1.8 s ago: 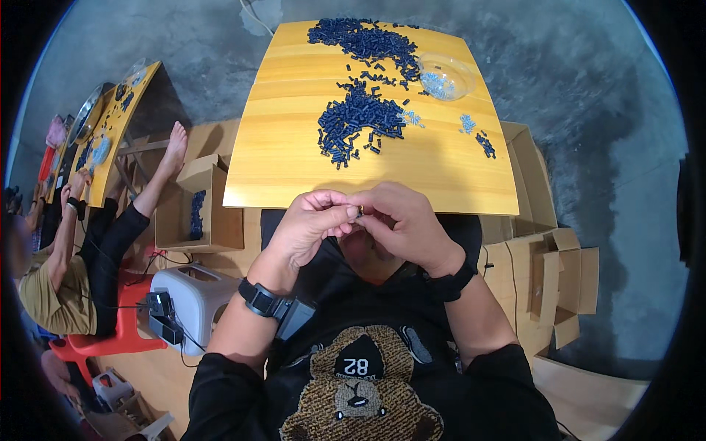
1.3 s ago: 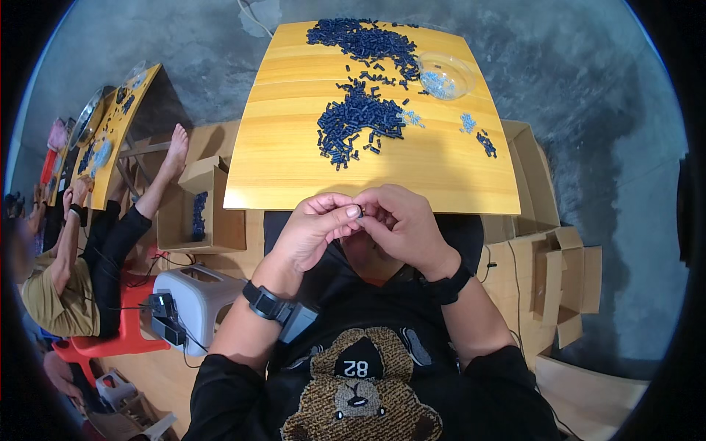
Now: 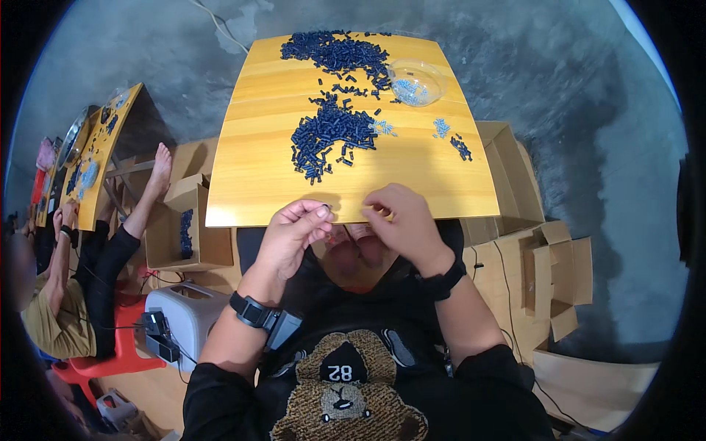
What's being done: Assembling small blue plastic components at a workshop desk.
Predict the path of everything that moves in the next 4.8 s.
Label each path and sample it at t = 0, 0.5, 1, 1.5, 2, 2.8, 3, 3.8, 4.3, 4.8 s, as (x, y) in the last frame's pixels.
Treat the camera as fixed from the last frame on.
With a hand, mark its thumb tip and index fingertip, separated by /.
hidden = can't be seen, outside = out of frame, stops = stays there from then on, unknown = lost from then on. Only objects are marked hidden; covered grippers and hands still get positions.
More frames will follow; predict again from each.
small dark blue plastic tube: (329, 208) (297, 191) (292, 184) (301, 190) (298, 188) stops
left hand: (322, 210)/(327, 209) (292, 194)/(296, 192) (286, 186)/(291, 183) (295, 194)/(298, 187) (293, 187)/(298, 186) (289, 183)/(297, 183) stops
right hand: (371, 213)/(373, 206) (395, 189)/(399, 189) (402, 153)/(405, 154) (406, 136)/(407, 136) (407, 141)/(407, 142) (407, 152)/(404, 150) (407, 153)/(406, 153) (407, 141)/(406, 138) (418, 139)/(418, 138) (407, 142)/(408, 144)

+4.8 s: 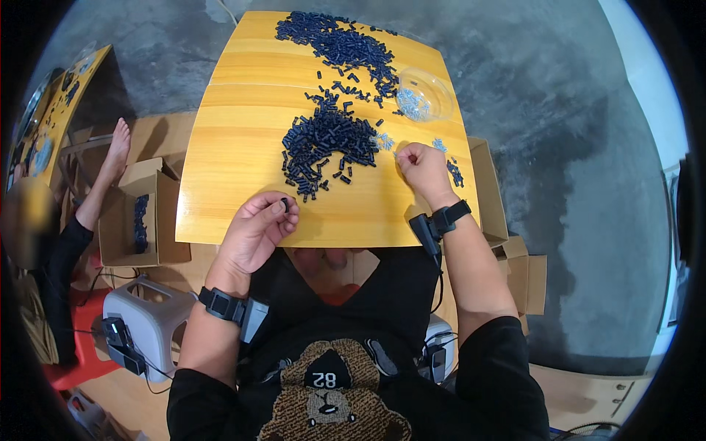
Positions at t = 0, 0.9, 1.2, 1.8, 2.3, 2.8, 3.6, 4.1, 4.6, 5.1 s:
small dark blue plastic tube: (286, 204) (290, 201) (296, 203) (320, 220) (336, 242) (349, 245) (342, 227) (322, 222) (331, 238) (347, 267)
tiny silvery-blue insert: (395, 155) (393, 156) (396, 156) (383, 190) (367, 230) (361, 236) hidden hidden (344, 241) (353, 269)
left hand: (279, 202)/(285, 201) (284, 201)/(288, 200) (288, 204)/(292, 202) (313, 224)/(316, 219) (332, 248)/(333, 238) (344, 254)/(344, 243) (339, 229)/(343, 229) (320, 229)/(323, 223) (323, 242)/(329, 241) (341, 277)/(344, 262)
right hand: (404, 159)/(403, 161) (399, 166)/(400, 169) (400, 174)/(403, 173) (415, 204)/(406, 199) (379, 231)/(370, 225) (371, 241)/(362, 231) (366, 244)/(362, 237) (349, 242)/(345, 231) (355, 251)/(351, 241) (365, 274)/(358, 263)

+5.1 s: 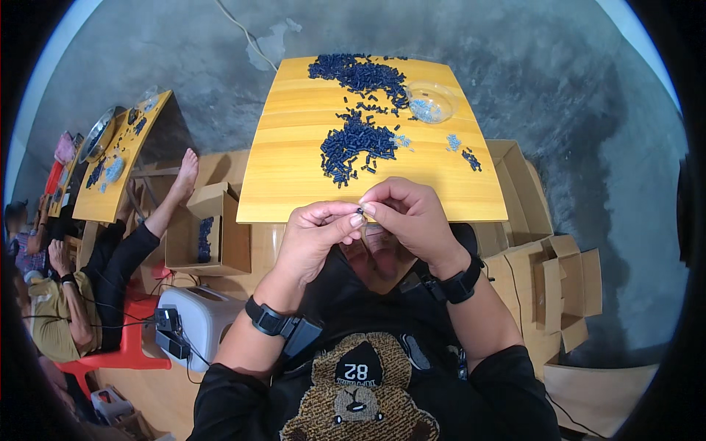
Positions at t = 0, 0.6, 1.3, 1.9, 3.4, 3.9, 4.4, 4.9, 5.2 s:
small dark blue plastic tube: (360, 211) (363, 213) (362, 214) (361, 195) (368, 188) (377, 194) (375, 190) (371, 187) (369, 189)
tiny silvery-blue insert: (361, 206) hidden hidden hidden hidden hidden (415, 189) stops
left hand: (355, 218)/(358, 208) (356, 220)/(361, 214) (354, 218)/(359, 210) (361, 200)/(360, 197) (369, 193)/(367, 187) (373, 200)/(374, 193) (372, 196)/(370, 192) (368, 191)/(366, 189) (367, 192)/(365, 190)
right hand: (370, 209)/(365, 204) (376, 212)/(370, 207) (375, 218)/(373, 210) (383, 204)/(377, 205) (403, 186)/(403, 183) (418, 165)/(415, 170) (419, 194)/(420, 189) stops

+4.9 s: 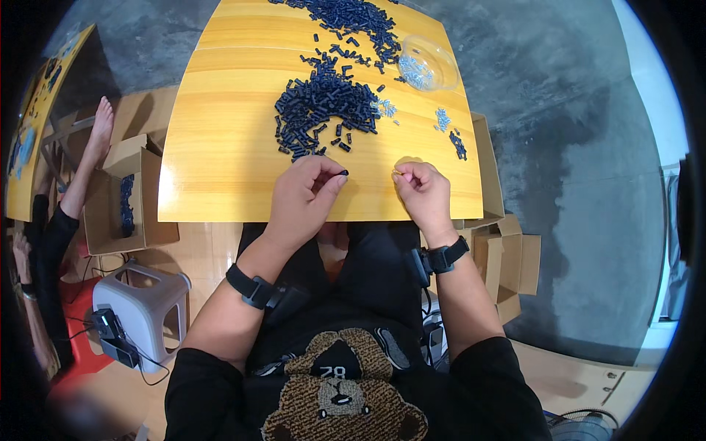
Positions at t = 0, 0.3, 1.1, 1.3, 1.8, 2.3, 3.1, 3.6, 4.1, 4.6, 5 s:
small dark blue plastic tube: (344, 173) (342, 175) (360, 190) (361, 198) (366, 215) (369, 238) (369, 250) (368, 254) (367, 252) (366, 248) (355, 228)
tiny silvery-blue insert: (394, 173) (391, 173) (367, 199) hidden hidden hidden hidden hidden hidden hidden hidden
left hand: (341, 179)/(337, 173) (339, 180)/(336, 175) (358, 194)/(356, 189) (358, 201)/(357, 199) (359, 220)/(360, 216) (360, 245)/(361, 235) (359, 253)/(362, 238) (362, 257)/(364, 246) (362, 257)/(364, 244) (362, 255)/(363, 242) (351, 236)/(354, 228)
right hand: (398, 178)/(401, 173) (395, 177)/(398, 172) (378, 202)/(382, 201) (373, 212)/(378, 210) (382, 235)/(377, 228) (391, 245)/(390, 242) (392, 253)/(394, 247) (389, 254)/(390, 250) (389, 254)/(388, 250) (384, 249)/(385, 245) (373, 251)/(368, 232)

